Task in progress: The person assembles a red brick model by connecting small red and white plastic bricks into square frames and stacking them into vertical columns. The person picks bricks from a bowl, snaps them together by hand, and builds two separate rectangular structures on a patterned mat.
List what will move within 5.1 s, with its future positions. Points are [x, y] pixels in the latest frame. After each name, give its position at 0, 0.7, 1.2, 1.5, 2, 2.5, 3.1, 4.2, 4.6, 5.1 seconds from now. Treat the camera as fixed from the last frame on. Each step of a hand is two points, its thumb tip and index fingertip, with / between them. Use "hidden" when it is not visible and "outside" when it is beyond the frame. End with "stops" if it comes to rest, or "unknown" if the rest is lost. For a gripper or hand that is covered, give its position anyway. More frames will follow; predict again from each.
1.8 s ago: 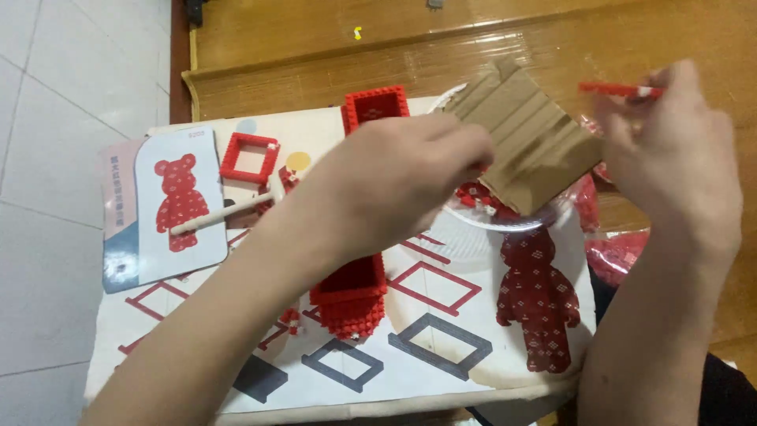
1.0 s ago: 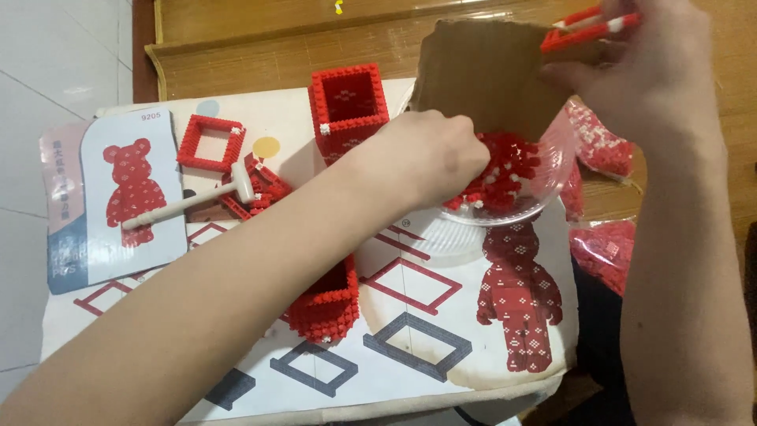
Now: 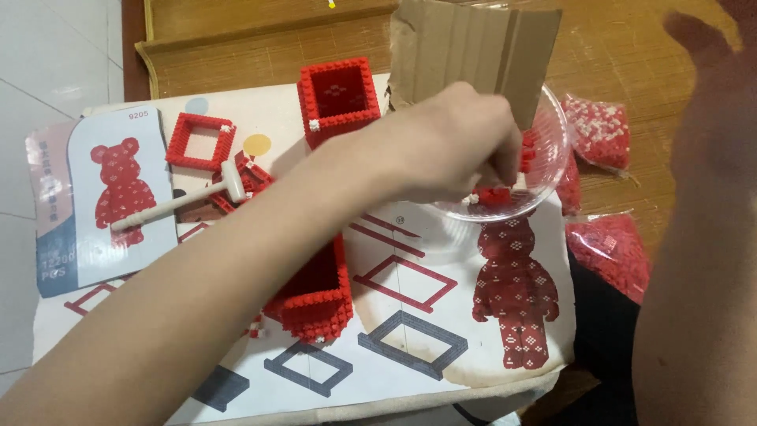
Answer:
red square brick frame with white accents: hidden [662, 53] [672, 56] [623, 50] [576, 1] outside outside outside outside outside
tiny red brick: hidden hidden hidden hidden hidden hidden hidden [433, 128] [361, 117] [285, 137]
left hand: [476, 177]/[503, 181] [466, 150]/[465, 153] [471, 160]/[476, 162] [457, 227]/[472, 214] [458, 137]/[457, 148] [473, 147]/[474, 160] [452, 144]/[468, 140] [413, 134]/[420, 126] [350, 135]/[347, 124] [395, 126]/[405, 120]

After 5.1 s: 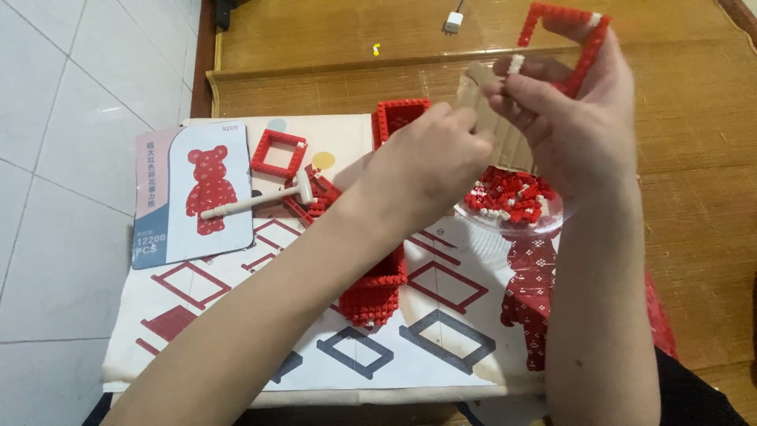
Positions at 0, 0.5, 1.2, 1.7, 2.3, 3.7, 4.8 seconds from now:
red square brick frame with white accents: [556, 52] [451, 114] [402, 163] [396, 170] [397, 167] [399, 134] [379, 130]
tiny red brick: [414, 144] [362, 152] [354, 166] [347, 169] [354, 169] [366, 165] hidden
left hand: [465, 148]/[471, 145] [367, 167]/[360, 152] [351, 180]/[332, 165] [346, 182]/[328, 169] [350, 177]/[333, 175] [365, 179]/[339, 163] [362, 165]/[361, 139]
right hand: [521, 81]/[547, 19] [413, 166]/[428, 53] [377, 189]/[390, 161] [373, 194]/[386, 169] [377, 187]/[393, 183] [377, 186]/[421, 134] [378, 166]/[384, 125]

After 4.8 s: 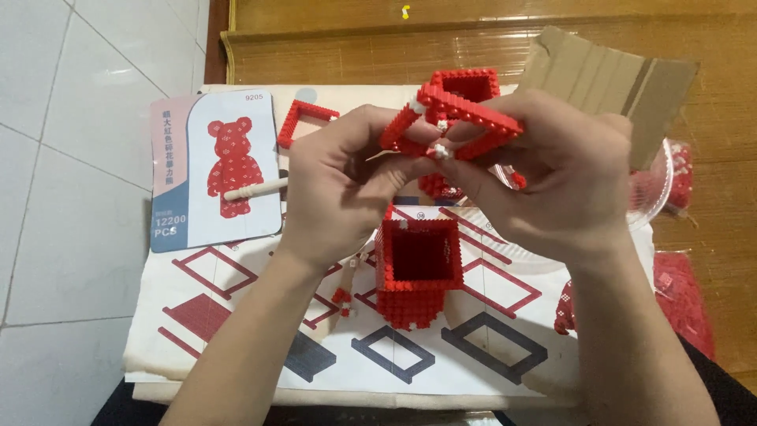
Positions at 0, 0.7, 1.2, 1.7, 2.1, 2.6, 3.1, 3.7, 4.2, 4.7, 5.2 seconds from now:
red square brick frame with white accents: [450, 124] [430, 129] [435, 137] [462, 155] [457, 158] [460, 141] [489, 147] [487, 140] [483, 120] [469, 92] [541, 250]
hollow red brick column: [418, 272] [418, 272] [418, 272] [418, 272] [418, 272] [418, 272] [418, 272] [418, 272] [418, 272] [418, 272] [363, 156]
tiny red brick: hidden hidden hidden [460, 219] [457, 217] [451, 186] [467, 166] [462, 163] [456, 156] hidden hidden
left hand: [423, 164]/[430, 135] [412, 166]/[419, 145] [418, 193]/[431, 162] [445, 222]/[440, 188] [450, 214]/[433, 192] [445, 209]/[449, 163] [444, 195]/[437, 152] [444, 190]/[436, 148] [449, 167]/[440, 126] [432, 286]/[384, 135] [379, 175]/[347, 50]
right hand: [442, 166]/[458, 120] [438, 163]/[434, 100] [463, 186]/[485, 78] [484, 216]/[501, 118] [463, 207]/[473, 137] [481, 202]/[492, 101] [478, 187]/[508, 117] [473, 183]/[499, 133] [467, 174]/[490, 123] [516, 106]/[514, 11] [588, 228]/[599, 205]

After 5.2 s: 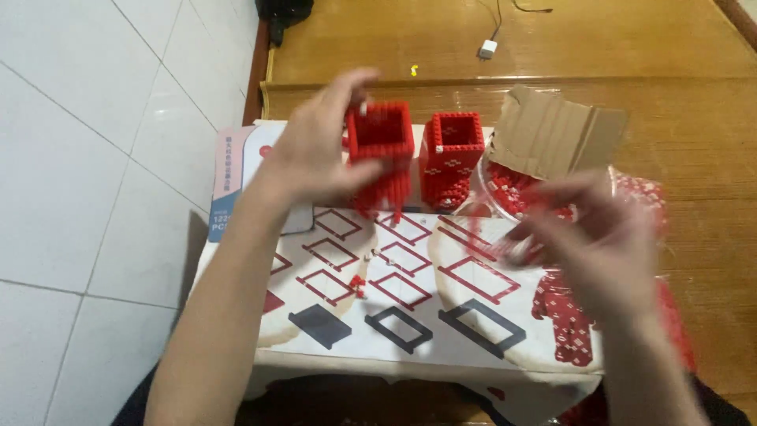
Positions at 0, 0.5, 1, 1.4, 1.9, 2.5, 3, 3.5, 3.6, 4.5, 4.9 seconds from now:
red square brick frame with white accents: [503, 225] [424, 268] [416, 258] [409, 255] stops
hollow red brick column: [381, 154] [400, 142] stops
small white plastic hammer: [305, 168] [305, 168] [330, 194] [358, 218] [377, 266] [380, 283] [379, 285] [380, 285] [381, 283] [383, 273] [380, 269]
left hand: [391, 168]/[377, 82] [395, 155]/[396, 80] [312, 208]/[318, 192] [327, 222]/[342, 213] [369, 276]/[369, 261] [365, 288]/[370, 271] [365, 291]/[373, 269] [373, 289]/[371, 277] [377, 287]/[372, 272] [395, 274]/[411, 261] [390, 277]/[408, 266]
right hand: [534, 209]/[540, 192] [424, 276]/[431, 249] [423, 284]/[420, 227] [427, 286]/[423, 225] [431, 280]/[427, 220] [437, 286]/[427, 223] [438, 286]/[430, 223] [437, 291]/[428, 224] [437, 290]/[428, 223] [431, 289]/[428, 221] [430, 289]/[427, 222]

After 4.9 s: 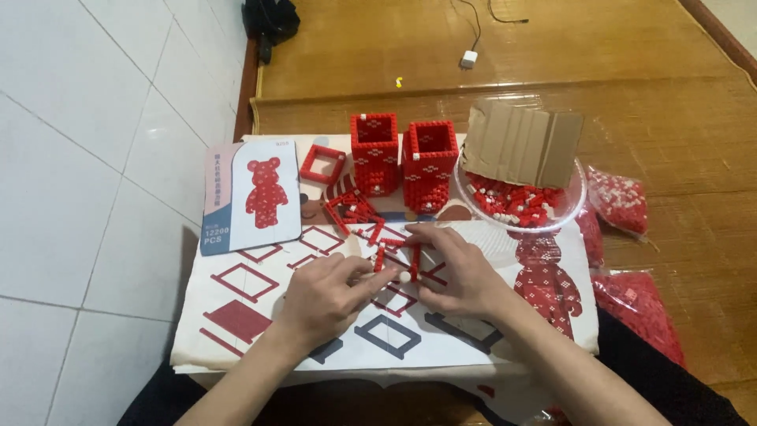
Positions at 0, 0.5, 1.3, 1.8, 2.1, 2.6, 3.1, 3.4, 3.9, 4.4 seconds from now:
red square brick frame with white accents: [397, 259] [399, 262] [399, 265] [400, 262] [398, 260] [399, 261] [416, 268] stops
right hand: [417, 292]/[409, 228] [419, 293]/[410, 230] [419, 291]/[410, 234] [418, 292]/[411, 233] [418, 292]/[410, 234] [416, 292]/[404, 237] [414, 303]/[400, 248] [409, 299]/[400, 252] [403, 299]/[399, 254] [407, 305]/[406, 251]

